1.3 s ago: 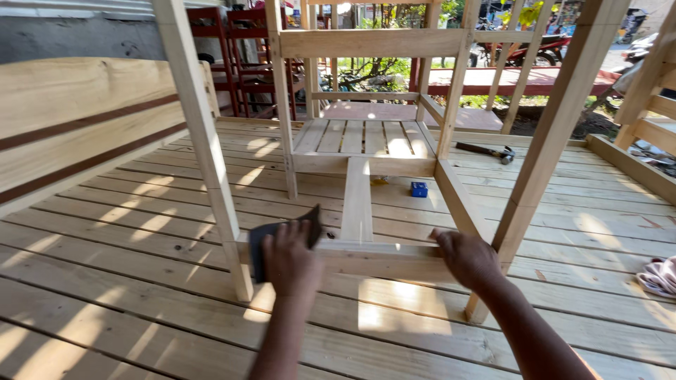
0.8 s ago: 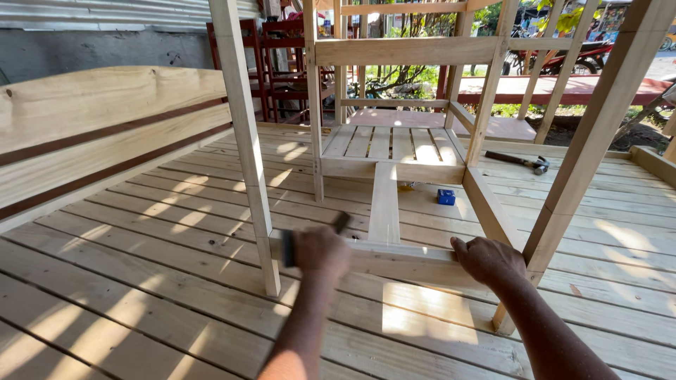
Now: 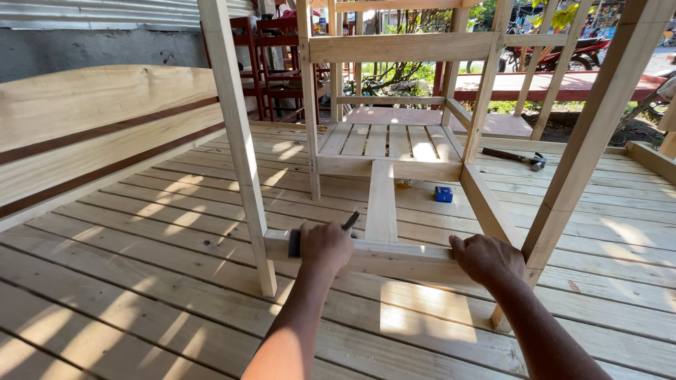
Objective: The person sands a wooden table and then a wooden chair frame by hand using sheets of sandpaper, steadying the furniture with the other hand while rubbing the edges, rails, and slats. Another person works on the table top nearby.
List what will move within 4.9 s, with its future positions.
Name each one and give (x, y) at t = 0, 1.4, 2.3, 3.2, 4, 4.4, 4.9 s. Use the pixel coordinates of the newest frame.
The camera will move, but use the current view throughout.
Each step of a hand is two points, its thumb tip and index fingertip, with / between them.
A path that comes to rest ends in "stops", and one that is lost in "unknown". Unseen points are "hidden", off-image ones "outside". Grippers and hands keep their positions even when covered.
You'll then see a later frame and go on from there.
dark sandpaper sheet: (320, 236) (323, 238) (347, 235) (365, 238) (352, 239) (419, 244) (427, 250)
left hand: (349, 232)/(343, 231) (352, 230)/(354, 222) (365, 227)/(365, 214) (378, 241)/(375, 219) (387, 240)/(385, 216) (445, 253)/(456, 226) (462, 248)/(459, 243)
right hand: (449, 235)/(460, 264) (450, 231)/(457, 258) (451, 228)/(458, 257) (448, 225)/(458, 255) (530, 201)/(524, 200) (525, 181)/(546, 180) (516, 188)/(524, 189)

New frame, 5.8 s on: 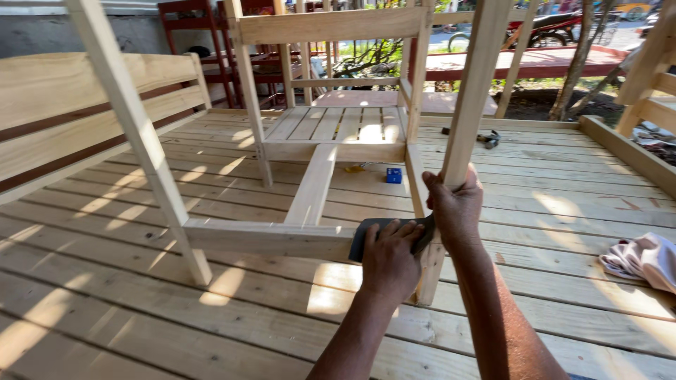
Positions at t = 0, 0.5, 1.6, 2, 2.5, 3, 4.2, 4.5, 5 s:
dark sandpaper sheet: (389, 235) (397, 235) (406, 241) (375, 236) (379, 250) (395, 260) (393, 263) (380, 255) (375, 259)
left hand: (422, 239)/(423, 219) (426, 248)/(428, 221) (424, 254)/(435, 226) (392, 250)/(401, 219) (382, 265)/(410, 240) (395, 273)/(428, 258) (390, 277)/(422, 263) (382, 269)/(412, 254) (380, 275)/(409, 260)

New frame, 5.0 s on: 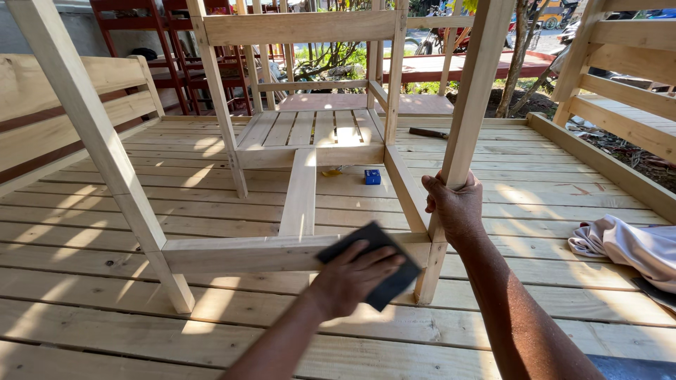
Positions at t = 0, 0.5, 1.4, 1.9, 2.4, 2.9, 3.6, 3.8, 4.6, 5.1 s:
dark sandpaper sheet: (370, 264) (374, 259) (357, 251) (377, 251) (368, 268) (345, 275) (393, 263) (285, 266) (284, 283) (252, 274)
left hand: (376, 280)/(404, 261) (378, 273)/(404, 255) (365, 273)/(391, 254) (380, 275)/(404, 254) (369, 285)/(400, 264) (348, 291)/(382, 275) (394, 271)/(421, 248) (313, 263)/(314, 231) (253, 272)/(260, 260) (212, 275)/(228, 243)
right hand: (424, 176)/(435, 183) (419, 195)/(429, 202) (418, 196)/(426, 202) (417, 196)/(425, 202) (418, 197)/(426, 204) (417, 196)/(427, 204) (420, 196)/(429, 205) (421, 194)/(430, 203) stops

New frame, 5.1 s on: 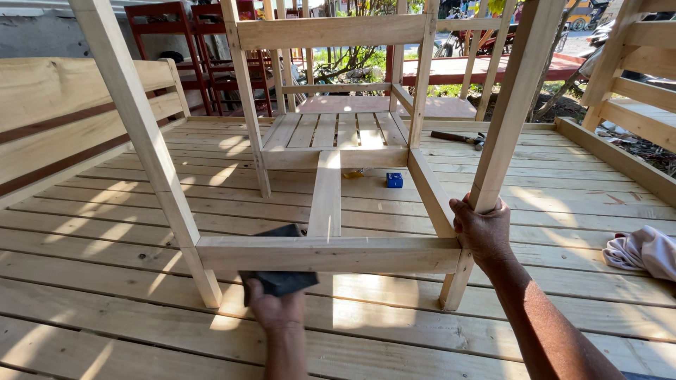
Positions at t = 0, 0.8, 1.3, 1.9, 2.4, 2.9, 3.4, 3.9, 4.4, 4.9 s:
dark sandpaper sheet: (277, 273) (257, 272) (285, 273) (259, 274) (245, 257) (276, 269) (255, 285) (244, 225) (258, 231) (247, 230)
left hand: (239, 272)/(255, 241) (234, 254)/(255, 229) (242, 248)/(259, 228) (237, 253)/(255, 233) (221, 251)/(231, 231) (251, 253)/(270, 234) (232, 283)/(244, 265) (243, 234)/(246, 218) (262, 234)/(262, 228) (268, 232)/(265, 228)
right hand: (452, 200)/(461, 207) (460, 195)/(470, 197) (457, 210)/(500, 184) (346, 224)/(372, 255) (345, 226)/(370, 256) (344, 227)/(369, 257) (342, 225)/(368, 255) (337, 225)/(364, 256) (336, 226)/(362, 258) (341, 227)/(366, 259)

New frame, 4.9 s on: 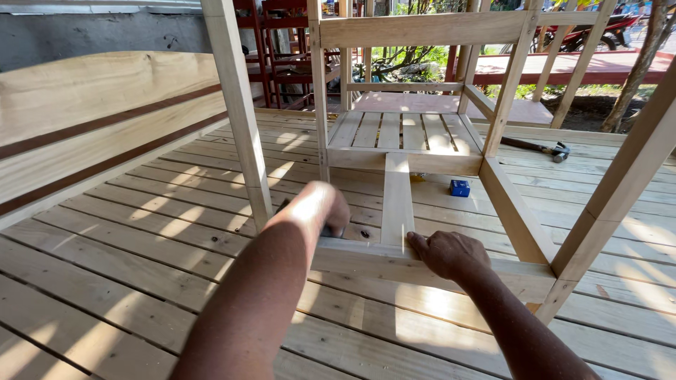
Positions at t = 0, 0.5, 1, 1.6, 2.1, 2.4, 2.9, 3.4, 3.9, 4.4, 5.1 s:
dark sandpaper sheet: (314, 227) (285, 241) (321, 256) (348, 229) (363, 233) (355, 233) (353, 233) (352, 238) (353, 237) (346, 231) (352, 236)
left hand: (335, 232)/(330, 227) (331, 242)/(325, 235) (337, 237)/(330, 236) (377, 238)/(360, 237) (381, 240)/(367, 234) (378, 238)/(362, 233) (376, 237)/(362, 237) (375, 237)/(361, 235) (372, 233)/(357, 231) stops

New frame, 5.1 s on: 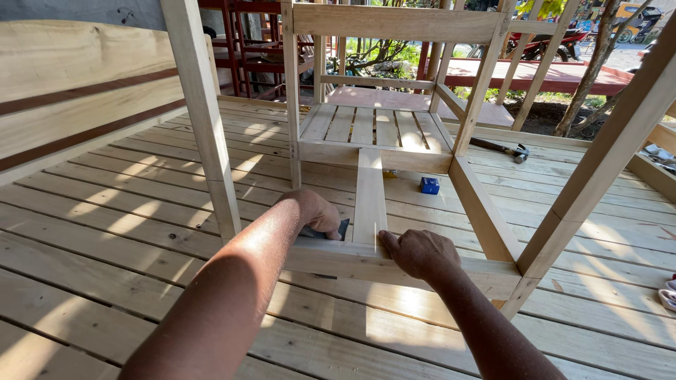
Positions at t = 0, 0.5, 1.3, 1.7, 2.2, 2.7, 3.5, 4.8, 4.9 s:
dark sandpaper sheet: (322, 233) (323, 226) (299, 231) (297, 233) (327, 250) (445, 242) (442, 248) (435, 239) (442, 252)
left hand: (343, 234)/(328, 226) (346, 233)/(332, 219) (324, 237)/(311, 229) (313, 234)/(300, 232) (366, 263)/(366, 237) (455, 234)/(450, 234) (471, 257)/(458, 243) (476, 241)/(459, 239) (475, 247)/(458, 242)
right hand: (382, 232)/(404, 268) (382, 231)/(404, 267) (382, 233)/(406, 271) (381, 234)/(404, 271) (413, 211)/(407, 224) (486, 201)/(466, 205) (494, 207)/(480, 191) stops

